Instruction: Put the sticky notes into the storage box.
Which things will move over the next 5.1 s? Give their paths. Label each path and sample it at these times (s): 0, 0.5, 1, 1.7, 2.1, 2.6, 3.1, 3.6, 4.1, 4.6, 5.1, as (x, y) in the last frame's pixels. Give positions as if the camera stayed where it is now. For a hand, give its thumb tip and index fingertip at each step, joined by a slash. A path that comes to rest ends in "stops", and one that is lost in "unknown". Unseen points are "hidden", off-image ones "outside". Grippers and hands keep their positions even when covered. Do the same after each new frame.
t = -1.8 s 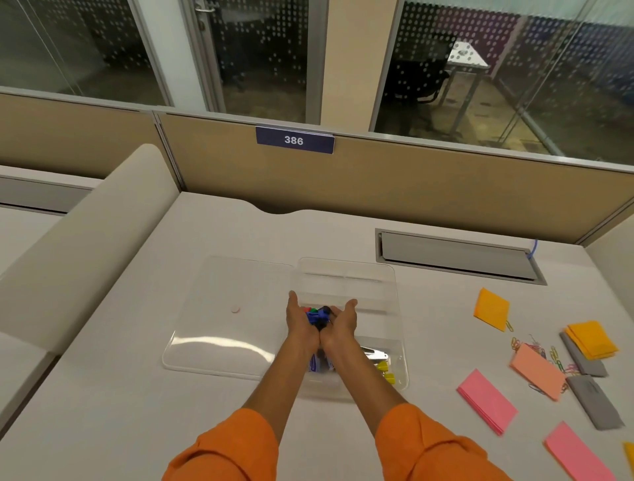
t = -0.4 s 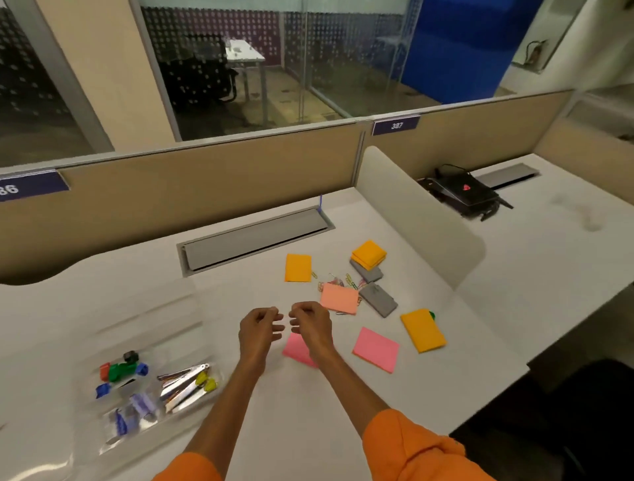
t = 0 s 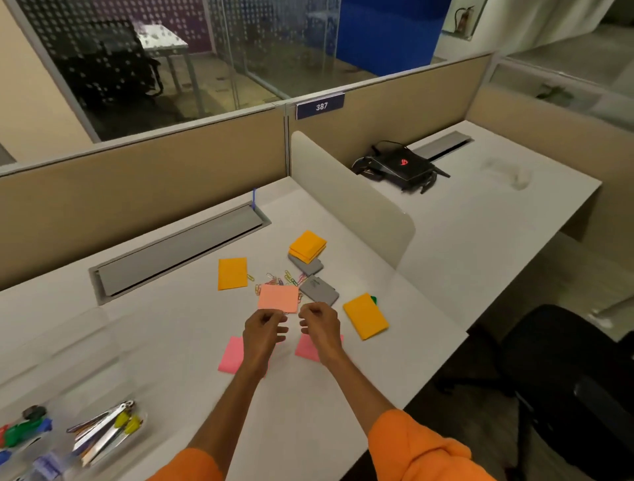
pink sticky note pad: (234, 355) (260, 361) (253, 359) (276, 321) (287, 323) (279, 320) (261, 318) (244, 307) (229, 297) hidden hidden
pink sticky note pad: (311, 347) (317, 343) (317, 344) (351, 316) (365, 319) (359, 317) (280, 309) (245, 321) (223, 321) (231, 315) (220, 326)
orange sticky note pad: (366, 315) (366, 315) (366, 315) (366, 315) (366, 315) (352, 299) (285, 288) (240, 301) (213, 305) (217, 301) (193, 310)
salmon sticky note pad: (278, 298) (278, 298) (278, 298) (278, 298) (278, 298) (278, 298) (278, 298) (276, 297) (276, 298) (254, 291) (220, 308)
left hand: (281, 314)/(283, 314) (263, 354)/(273, 330) (246, 370)/(250, 337) (271, 317)/(268, 316) (282, 321)/(279, 318) (273, 317)/(269, 313) (257, 310)/(262, 309) (239, 316)/(234, 312) (215, 319)/(211, 317) (218, 304)/(220, 304) (207, 306)/(201, 308)
right hand: (305, 311)/(304, 310) (307, 356)/(322, 318) (310, 360)/(324, 324) (352, 316)/(361, 306) (359, 327)/(383, 314) (360, 309)/(370, 314) (286, 311)/(291, 306) (273, 305)/(288, 283) (280, 313)/(289, 284) (261, 288)/(262, 287) (228, 289)/(244, 274)

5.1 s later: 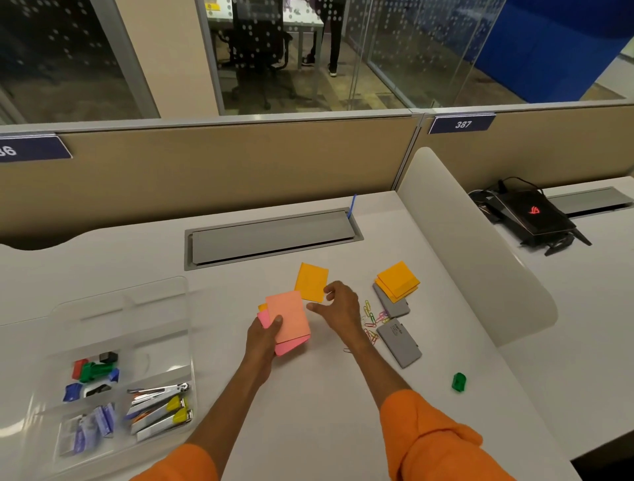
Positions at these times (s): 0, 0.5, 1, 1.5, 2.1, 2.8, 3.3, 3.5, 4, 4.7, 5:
pink sticky note pad: (286, 342) (266, 340) (269, 336) (300, 328) (314, 332) (312, 332) (311, 333) (299, 337) hidden hidden hidden
orange sticky note pad: (263, 307) (240, 303) (243, 297) (273, 292) (292, 293) (294, 291) (290, 293) (274, 297) hidden hidden hidden
salmon sticky note pad: (288, 316) (267, 315) (271, 309) (290, 312) hidden hidden hidden hidden hidden hidden hidden
orange sticky note pad: (311, 282) (306, 282) (317, 276) (306, 294) (315, 304) (314, 305) (304, 307) (285, 304) hidden hidden hidden
stack of orange sticky note pads: (397, 281) (397, 281) (397, 281) (397, 281) (395, 279) (397, 272) (328, 293) (309, 301) (249, 330) (194, 328) (178, 333)
left hand: (280, 316)/(272, 312) (257, 311)/(251, 309) (260, 310)/(257, 303) (286, 292)/(287, 295) (307, 303)/(299, 297) (306, 302)/(297, 298) (296, 297)/(295, 298) (294, 302)/(282, 299) (249, 329)/(232, 317) (147, 337)/(146, 337) (137, 349)/(148, 343)
right hand: (306, 306)/(326, 293) (304, 303)/(314, 261) (312, 268)/(321, 262) (310, 303)/(321, 288) (386, 280)/(419, 281) (400, 272)/(410, 275) (334, 291)/(342, 282) (311, 301)/(320, 294) (256, 320)/(261, 320) (192, 324)/(208, 306) (179, 329)/(197, 316)

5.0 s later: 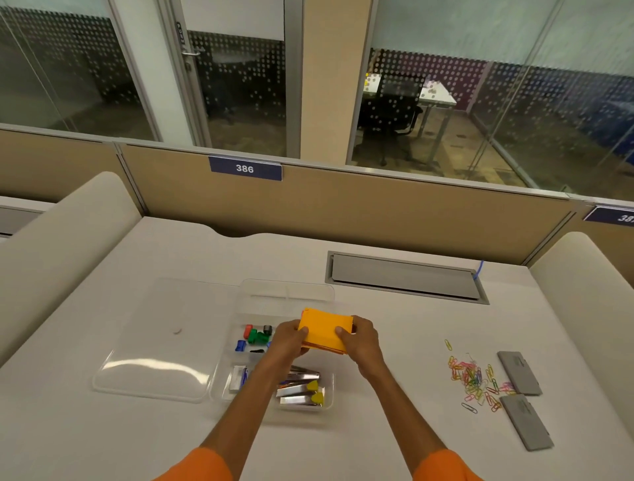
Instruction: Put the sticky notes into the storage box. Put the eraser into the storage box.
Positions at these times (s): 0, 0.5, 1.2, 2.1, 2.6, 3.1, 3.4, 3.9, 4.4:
stack of orange sticky note pads: (325, 330) (302, 329) (311, 339) (301, 343) stops
flat grey eraser case: (526, 422) (526, 422) (526, 422) (526, 422) (526, 422) (526, 422) (526, 422) (528, 417) (570, 429)
left hand: (306, 330)/(309, 328) (283, 331)/(283, 330) (295, 336)/(291, 331) (285, 322)/(280, 317) (359, 342)/(350, 321) (443, 370)/(434, 349) (469, 380)/(462, 357) (501, 378)/(499, 357) (531, 380)/(517, 348)
right hand: (337, 326)/(347, 321) (320, 331)/(327, 318) (331, 339)/(336, 336) (333, 339)/(340, 338) (389, 353)/(400, 344) (475, 395)/(491, 381) (505, 415)/(541, 403) (518, 430)/(552, 427) (556, 440)/(585, 437)

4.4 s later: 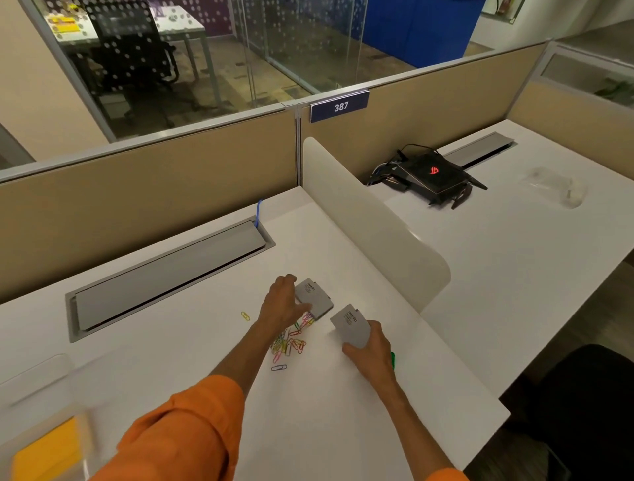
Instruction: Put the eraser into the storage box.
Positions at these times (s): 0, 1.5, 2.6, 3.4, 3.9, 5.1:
flat grey eraser case: (352, 326) (276, 314) outside outside outside outside
flat grey eraser case: (313, 298) (273, 331) (10, 456) outside hidden hidden
left hand: (312, 306)/(295, 281) (294, 336)/(250, 287) outside outside outside outside
right hand: (343, 346)/(362, 325) (272, 304)/(271, 303) outside/(20, 422) outside outside outside

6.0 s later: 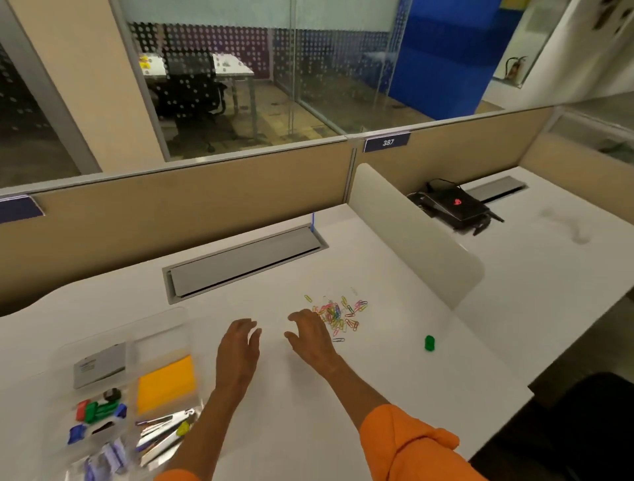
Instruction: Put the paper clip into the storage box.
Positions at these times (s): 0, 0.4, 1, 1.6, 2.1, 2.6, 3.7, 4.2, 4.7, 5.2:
green pencil sharpener: (430, 343) (430, 343) (430, 343) (373, 318) (224, 331) (104, 407) hidden hidden hidden hidden
left hand: (257, 331)/(255, 324) (331, 333)/(328, 325) (351, 339)/(349, 328) (329, 347)/(325, 338) (264, 377)/(260, 363) (213, 424)/(213, 412) (241, 383)/(232, 364) (320, 344)/(309, 324) (354, 350)/(310, 304) (346, 335)/(306, 288)
right hand: (287, 332)/(290, 318) (369, 340)/(372, 325) (426, 359)/(434, 334) (371, 330)/(372, 312) (220, 351)/(212, 329) (109, 425)/(88, 406) (202, 340)/(199, 315) (330, 330)/(333, 303) (355, 352)/(378, 296) (340, 329)/(364, 284)

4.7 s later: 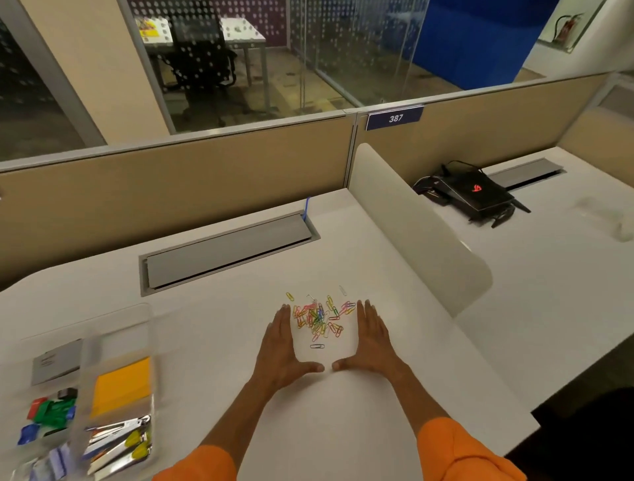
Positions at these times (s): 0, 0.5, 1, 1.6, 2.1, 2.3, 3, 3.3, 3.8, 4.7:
pile of coloured paper clips: (319, 316) (317, 316) (320, 318) (319, 316) (313, 308) (313, 310) (310, 312) hidden hidden (308, 306)
left hand: (326, 363)/(284, 306) (321, 344)/(284, 286) (333, 329)/(313, 287) (286, 297)/(290, 287) (304, 297)/(309, 288) (300, 293)/(308, 288) (279, 296)/(289, 291) (277, 295)/(288, 291) (277, 294)/(288, 292) (298, 297)/(308, 295)
right hand: (329, 364)/(363, 300) (316, 336)/(350, 284) (323, 317)/(329, 290) (320, 320)/(340, 292) (312, 311)/(319, 296) (311, 312)/(318, 295) (305, 304)/(311, 305) (307, 300)/(312, 307) (304, 299)/(314, 310) (313, 272)/(305, 296)

